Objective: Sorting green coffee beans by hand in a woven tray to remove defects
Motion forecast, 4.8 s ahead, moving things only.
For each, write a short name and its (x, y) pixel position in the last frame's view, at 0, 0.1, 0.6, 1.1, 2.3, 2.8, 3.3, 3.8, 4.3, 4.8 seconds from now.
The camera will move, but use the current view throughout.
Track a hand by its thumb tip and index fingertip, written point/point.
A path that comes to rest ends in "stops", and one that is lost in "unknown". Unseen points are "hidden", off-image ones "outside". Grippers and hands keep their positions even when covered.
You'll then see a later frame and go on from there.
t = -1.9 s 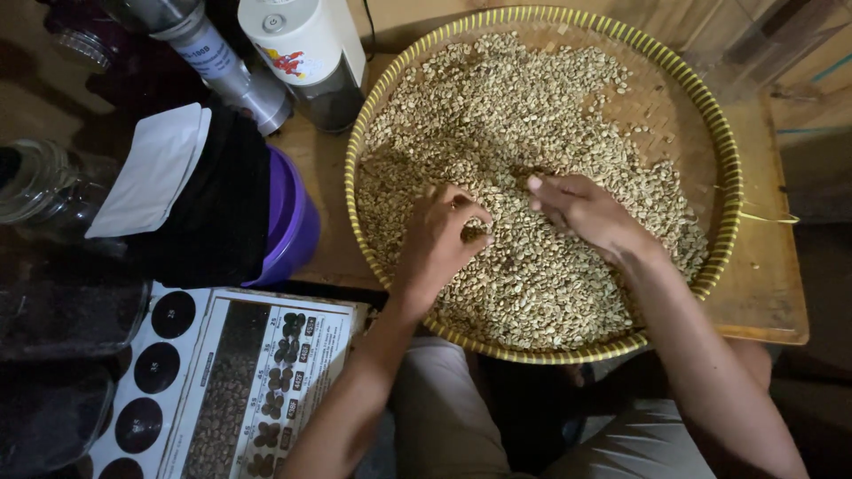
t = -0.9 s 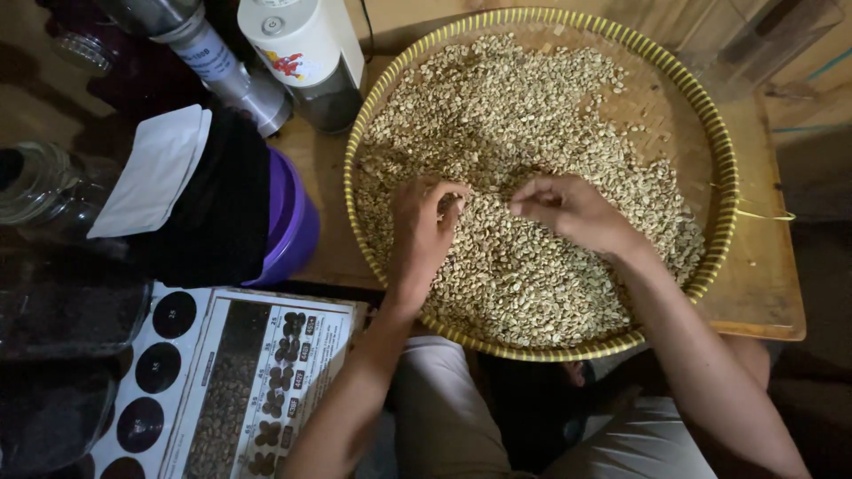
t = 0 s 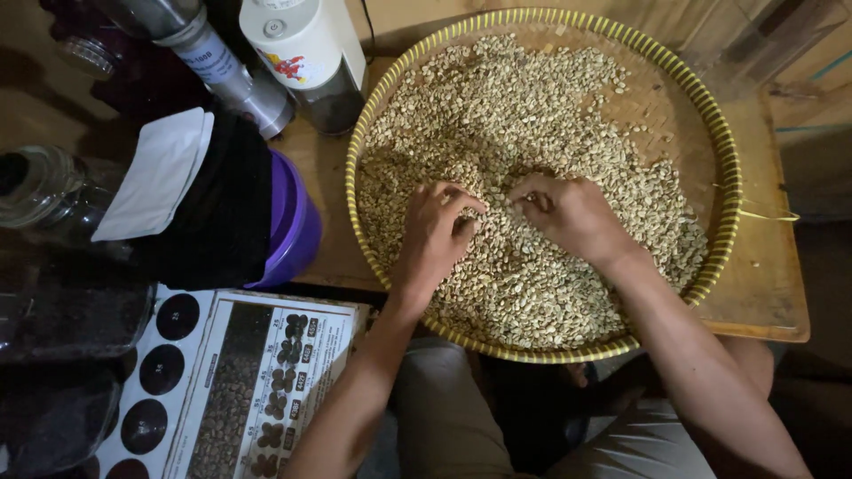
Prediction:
small bunch of defective coffee beans: (537, 201) (534, 214) (532, 218) (522, 236) (536, 211) (525, 218) (524, 242) (514, 255) (538, 202) (537, 204)
left hand: (474, 224)/(480, 212) (467, 219)/(476, 210) (481, 229)/(483, 214) (476, 229)/(483, 219) (454, 214)/(474, 190) (485, 232)/(485, 212) (465, 214)/(474, 206) (464, 215)/(471, 206) (501, 255)/(496, 229) (489, 234)/(492, 224)
right hand: (514, 217)/(499, 203) (516, 224)/(493, 215) (513, 234)/(498, 221) (497, 255)/(490, 238) (531, 215)/(502, 200) (500, 239)/(494, 210) (497, 263)/(487, 251) (492, 286)/(488, 267) (531, 191)/(526, 218) (521, 199)/(508, 214)

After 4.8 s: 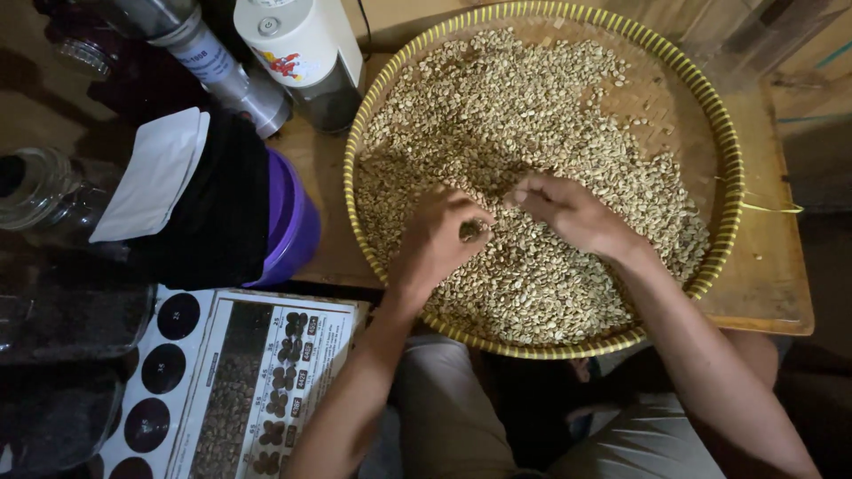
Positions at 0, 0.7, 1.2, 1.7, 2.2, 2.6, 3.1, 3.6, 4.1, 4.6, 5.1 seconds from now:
small bunch of defective coffee beans: (537, 198) (538, 201) (529, 209) (542, 201) (536, 201) (537, 201) (536, 206) (552, 204) (533, 206) (548, 206) (565, 197)
left hand: (489, 230)/(491, 220) (488, 219)/(492, 217) (493, 222)/(491, 213) (470, 211)/(480, 202) (497, 239)/(499, 234) (497, 232)/(497, 229) (498, 222)/(492, 217) (496, 249)/(496, 247) (494, 221)/(489, 218) (513, 261)/(500, 229) (464, 202)/(469, 191)
right hand: (520, 193)/(508, 209) (514, 197)/(506, 210) (507, 212)/(506, 221) (532, 191)/(518, 213) (524, 196)/(511, 209) (516, 196)/(508, 208) (510, 213)/(503, 215) (538, 186)/(533, 206) (512, 206)/(515, 229) (532, 195)/(525, 209) (546, 177)/(554, 195)

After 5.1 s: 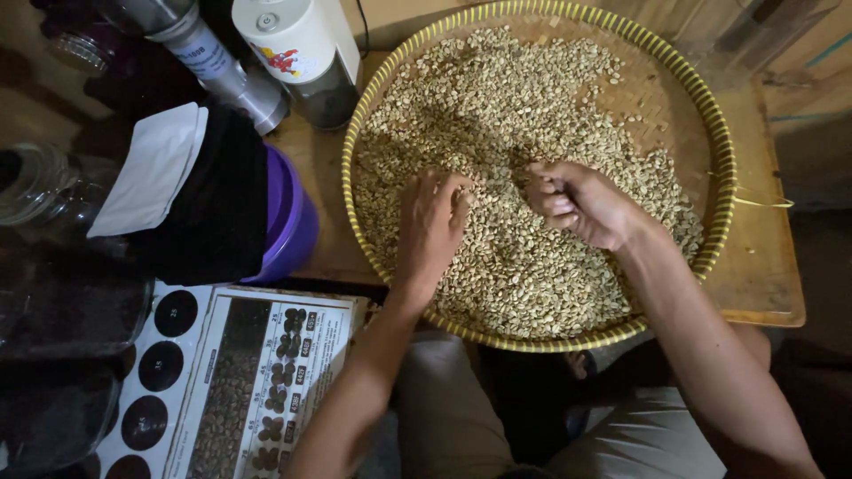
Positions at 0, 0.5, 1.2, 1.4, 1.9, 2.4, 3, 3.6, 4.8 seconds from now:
small bunch of defective coffee beans: (562, 192) (553, 199) (550, 194) (529, 199) (515, 217) (508, 224) (492, 228) (520, 199) (529, 200)
left hand: (462, 197)/(467, 186) (503, 277)/(486, 205) (449, 191)/(460, 178) (478, 205)/(464, 183) (452, 204)/(456, 190) (457, 204)/(455, 189) (458, 203)/(456, 190) (456, 203)/(454, 187) (477, 224)/(477, 226)
right hand: (543, 172)/(551, 189) (530, 175)/(530, 201) (530, 182)/(517, 194) (504, 216)/(499, 203) (494, 228)/(478, 212) (492, 234)/(475, 221) (492, 250)/(468, 229) (503, 207)/(490, 194) (509, 215)/(495, 200)

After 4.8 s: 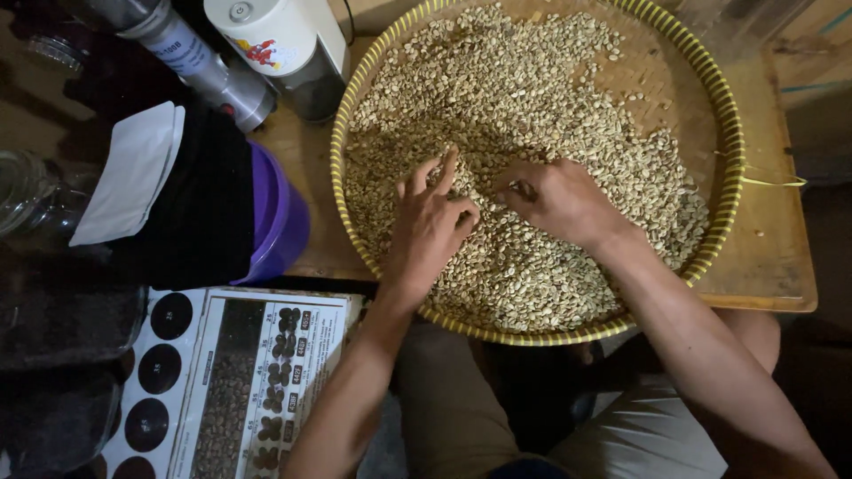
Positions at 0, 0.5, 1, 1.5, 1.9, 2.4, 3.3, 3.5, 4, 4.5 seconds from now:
small bunch of defective coffee beans: (522, 190) (520, 189) (538, 176) (539, 167) (543, 159) (527, 181) (539, 176) (538, 178) (527, 193) (548, 172)
left hand: (471, 216)/(471, 218) (460, 203)/(464, 198) (464, 204)/(470, 198) (458, 198)/(464, 185) (479, 214)/(479, 206) (461, 199)/(471, 200) (470, 210)/(470, 207) (476, 212)/(476, 207) (489, 205)/(478, 199) (499, 229)/(489, 211)
right hand: (501, 207)/(486, 191) (499, 204)/(486, 184) (524, 187)/(504, 173) (534, 182)/(524, 156) (517, 183)/(507, 168) (508, 194)/(496, 182) (521, 190)/(505, 179) (520, 190)/(506, 178) (503, 205)/(496, 196) (543, 179)/(532, 193)

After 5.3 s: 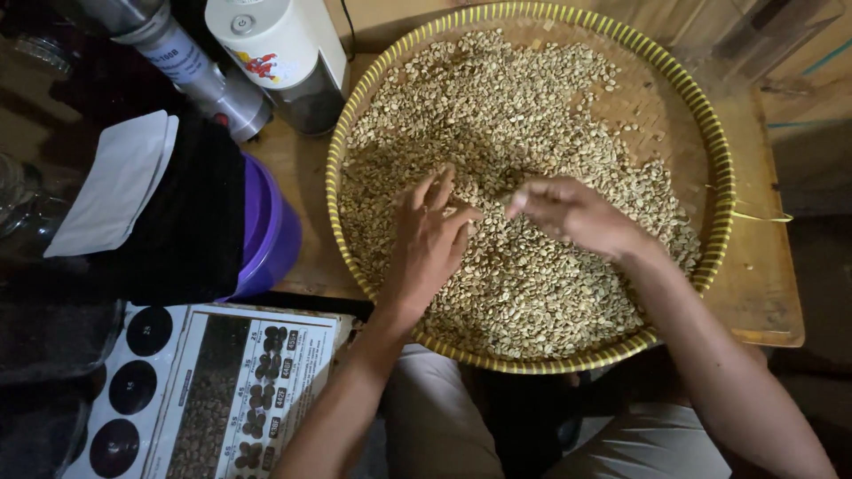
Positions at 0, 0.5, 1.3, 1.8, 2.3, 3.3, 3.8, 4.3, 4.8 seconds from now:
small bunch of defective coffee beans: (543, 205) (539, 213) (535, 213) (529, 217) (530, 213) (539, 216) (581, 201) (556, 209) (548, 203)
left hand: (467, 229)/(475, 223) (464, 229)/(471, 226) (468, 235)/(476, 233) (477, 236)/(479, 233) (486, 239)/(488, 237) (495, 228)/(492, 221) (490, 245)/(481, 231) (477, 235)/(472, 228) (455, 213)/(464, 204)
right hand: (523, 197)/(509, 218) (511, 222)/(504, 222) (523, 222)/(502, 209) (519, 231)/(498, 217) (513, 227)/(496, 215) (503, 230)/(502, 231) (573, 175)/(551, 192) (537, 195)/(519, 206) (523, 200)/(508, 199)

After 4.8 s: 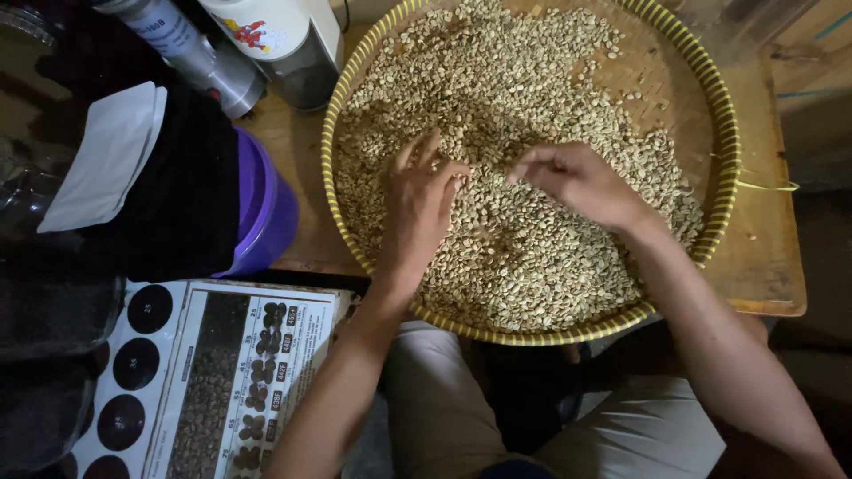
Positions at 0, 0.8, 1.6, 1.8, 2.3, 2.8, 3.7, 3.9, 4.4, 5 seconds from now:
small bunch of defective coffee beans: (549, 170) (538, 182) (528, 199) (526, 199) (545, 170) (567, 164) (550, 174) (545, 179) (527, 192) (591, 151)
left hand: (453, 184)/(462, 175) (486, 215)/(484, 214) (481, 216)/(479, 216) (480, 214)/(478, 214) (501, 234)/(490, 218) (486, 218)/(485, 211) (496, 209)/(488, 208) (495, 207)/(490, 202) (491, 200)/(489, 196) (490, 243)/(488, 237)
right hand: (522, 168)/(507, 168) (514, 192)/(502, 181) (497, 218)/(490, 198) (500, 223)/(492, 198) (535, 166)/(526, 181) (552, 137)/(538, 153) (543, 164)/(515, 166) (538, 176)/(513, 181) (511, 201)/(501, 197) (582, 130)/(574, 145)

